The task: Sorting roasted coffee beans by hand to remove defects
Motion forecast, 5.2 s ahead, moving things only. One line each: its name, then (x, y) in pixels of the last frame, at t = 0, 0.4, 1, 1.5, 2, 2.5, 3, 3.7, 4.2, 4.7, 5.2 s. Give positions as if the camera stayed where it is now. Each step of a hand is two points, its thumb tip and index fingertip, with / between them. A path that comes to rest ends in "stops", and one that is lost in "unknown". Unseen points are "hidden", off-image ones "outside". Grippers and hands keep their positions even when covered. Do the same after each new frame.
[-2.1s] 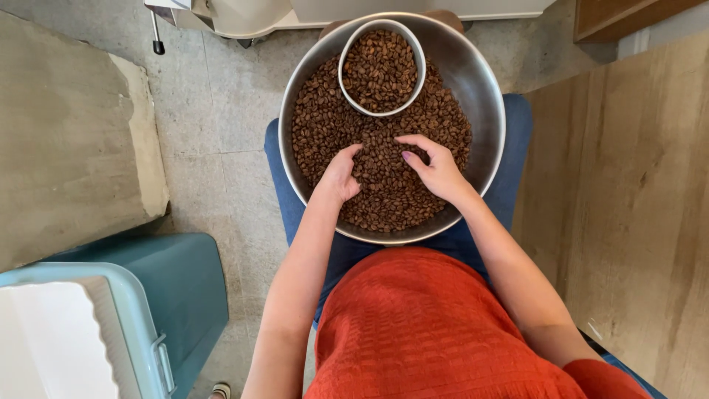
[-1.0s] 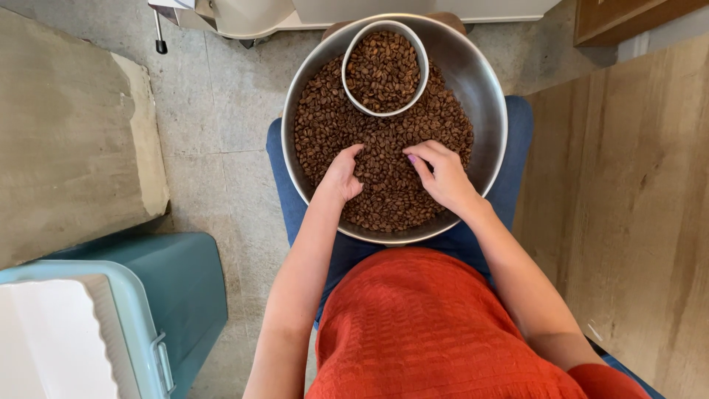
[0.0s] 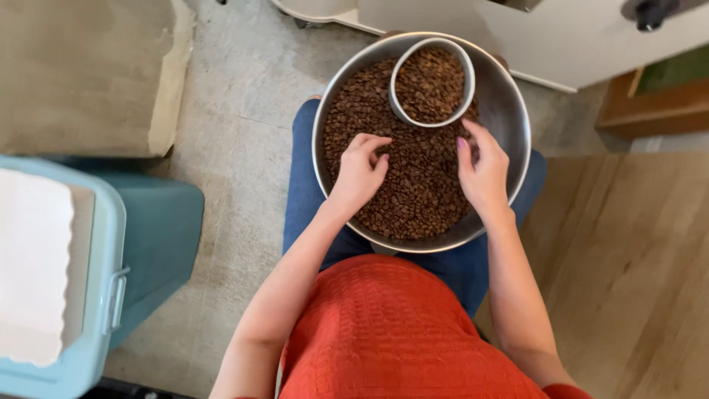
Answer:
roasted coffee beans: (412, 172) (412, 172) (412, 172) (411, 181) (411, 175) (408, 180) (399, 183) (396, 182) (393, 176) (404, 185) (410, 191)
left hand: (383, 156)/(389, 140) (384, 178)/(389, 158) (367, 183)/(378, 167) (405, 212)/(392, 161) (419, 180)/(387, 156) (399, 170)/(396, 168) (396, 168)/(398, 170) (392, 164)/(398, 170) (387, 158)/(392, 161) (390, 166)/(384, 160) (396, 174)/(382, 169)
right hand: (463, 138)/(463, 122) (477, 154)/(474, 141) (473, 168)/(469, 162) (419, 204)/(432, 167) (428, 186)/(435, 158) (436, 187)/(437, 165) (432, 188)/(428, 175) (443, 188)/(442, 174) (445, 197)/(443, 183) (429, 196)/(430, 187) (443, 186)/(443, 177)

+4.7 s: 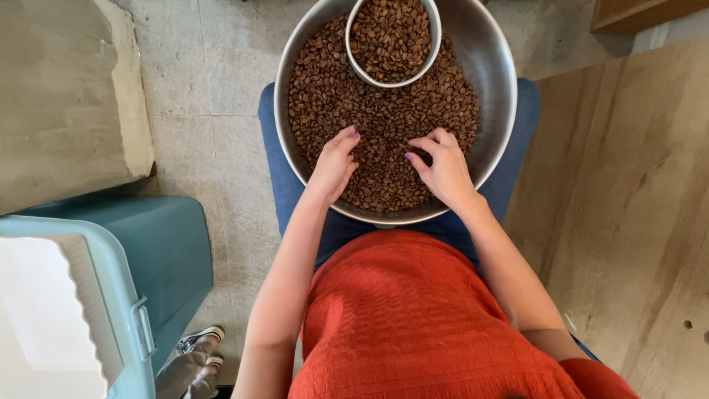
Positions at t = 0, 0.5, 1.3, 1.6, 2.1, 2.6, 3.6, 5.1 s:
left hand: (359, 134)/(355, 128) (369, 141)/(356, 137) (357, 122)/(369, 128) (357, 124)/(369, 129) (357, 127)/(370, 131) (357, 129)/(373, 131) (351, 131)/(369, 139) (361, 130)/(375, 135)
right hand: (412, 155)/(412, 144) (424, 140)/(424, 130) (404, 114)/(420, 121) (409, 120)/(424, 124) (404, 122)/(423, 117) (415, 138)/(417, 128) (400, 157)/(396, 148) (412, 125)/(413, 134)

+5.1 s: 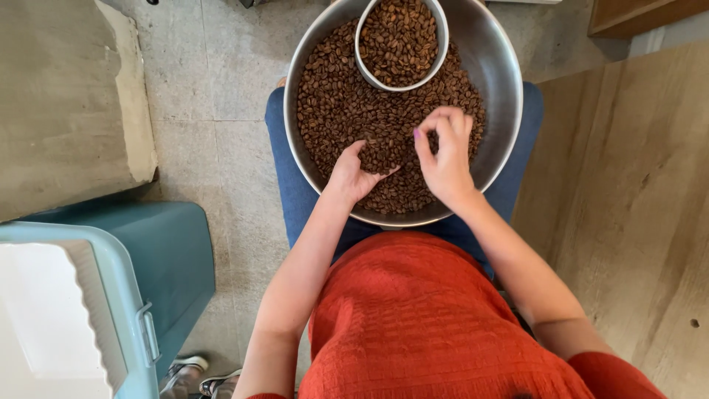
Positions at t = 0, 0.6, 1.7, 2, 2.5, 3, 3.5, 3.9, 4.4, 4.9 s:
roasted coffee beans: (380, 156) (375, 158) (373, 158) (381, 158) (397, 140) (393, 140) (388, 133) (386, 133) (385, 135) (380, 142)
left hand: (367, 135)/(380, 139) (365, 142)/(377, 142) (365, 141)/(378, 140) (373, 139)/(380, 133) (376, 114)/(365, 129) (372, 109)/(385, 127) (367, 115)/(380, 130) (366, 118)/(380, 130) (366, 122)/(383, 128) (371, 121)/(389, 122)
right hand: (419, 129)/(420, 138) (400, 122)/(391, 111) (418, 85)/(414, 85) (425, 82)/(425, 65) (418, 93)/(430, 94) (419, 99)/(429, 105) (410, 105)/(408, 103) (413, 107)/(406, 102) (422, 114)/(412, 106) (413, 128)/(405, 112)

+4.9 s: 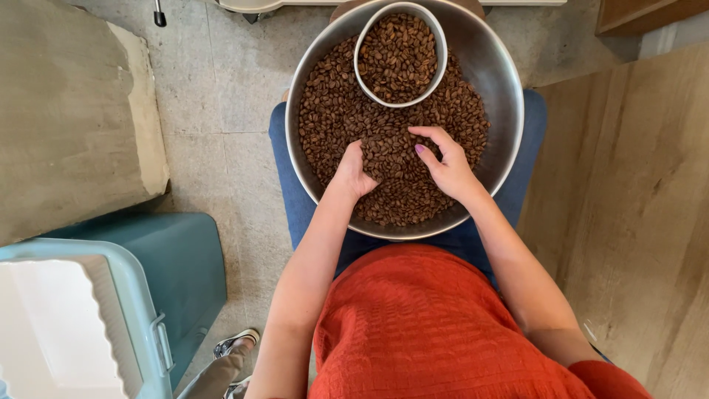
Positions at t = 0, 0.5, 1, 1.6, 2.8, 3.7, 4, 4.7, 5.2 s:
roasted coffee beans: (387, 156) (386, 156) (403, 174) (396, 165) (386, 165) (383, 165) (379, 167) (378, 168) (402, 148)
left hand: (376, 136)/(395, 136) (375, 138)/(390, 135) (384, 142)/(371, 144) (372, 138)/(381, 146) (370, 138)/(380, 151) (370, 138)/(377, 153) (368, 144)/(378, 154) (367, 152)/(375, 141) (382, 109)/(370, 127)
right hand: (419, 144)/(410, 128) (428, 151)/(418, 135) (436, 167)/(439, 146) (424, 149)/(437, 134) (410, 183)/(406, 172) (427, 173)/(425, 175) (427, 171)/(423, 174) (489, 81)/(471, 77) (415, 93)/(426, 107)

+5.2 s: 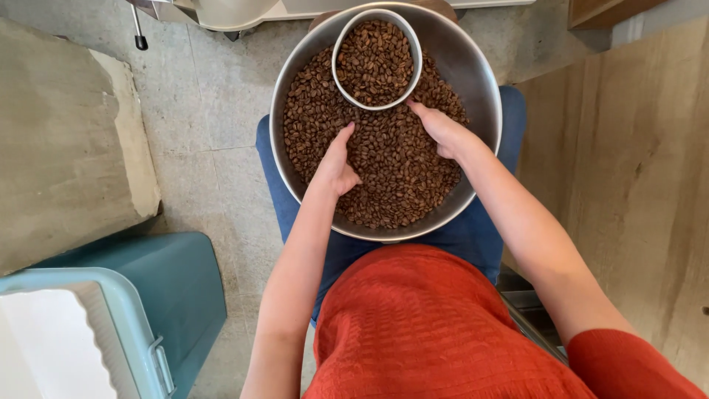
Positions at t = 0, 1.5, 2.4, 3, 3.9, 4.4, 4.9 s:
roasted coffee beans: (385, 150) (366, 157) (376, 166) (381, 155) stops
left hand: (362, 113)/(353, 132) (357, 133)/(374, 141) (362, 139)/(376, 144) (375, 161)/(367, 147) (374, 175)/(377, 160) (374, 181)/(379, 163) (373, 183)/(376, 162)
right hand: (393, 95)/(406, 109) (378, 163)/(373, 156) (400, 116)/(401, 115) (408, 148)/(408, 133) (413, 157)/(409, 139) stops

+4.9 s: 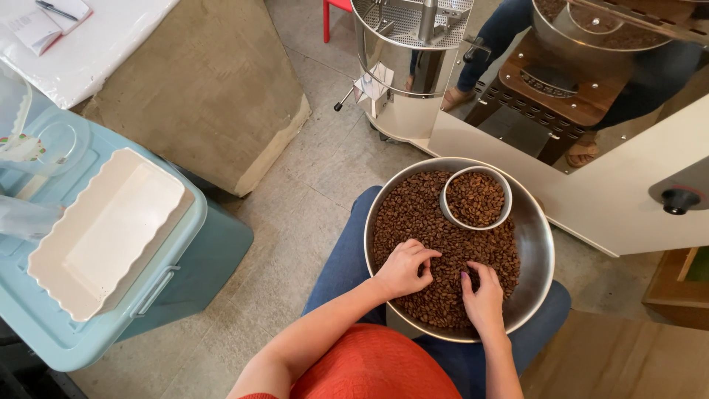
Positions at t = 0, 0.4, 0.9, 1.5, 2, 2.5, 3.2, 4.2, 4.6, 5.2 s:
roasted coffee beans: (446, 253) (446, 253) (446, 253) (446, 253) (446, 253) (446, 253) (449, 265) (439, 257) (433, 261) (432, 261)
left hand: (428, 268)/(440, 255) (425, 269)/(439, 253) (426, 268)/(439, 254) (426, 268)/(438, 259) (429, 270)/(434, 269) (430, 265)/(434, 265) (447, 231)/(436, 237) (432, 236)/(435, 245) stops
right hand: (465, 274)/(468, 264) (465, 274)/(467, 263) (465, 274)/(467, 264) (464, 274)/(466, 264) (465, 273)/(467, 263) (479, 269)/(479, 258) (471, 239)/(476, 250) (469, 262)/(470, 249) (457, 269)/(458, 257) (459, 271)/(457, 260)

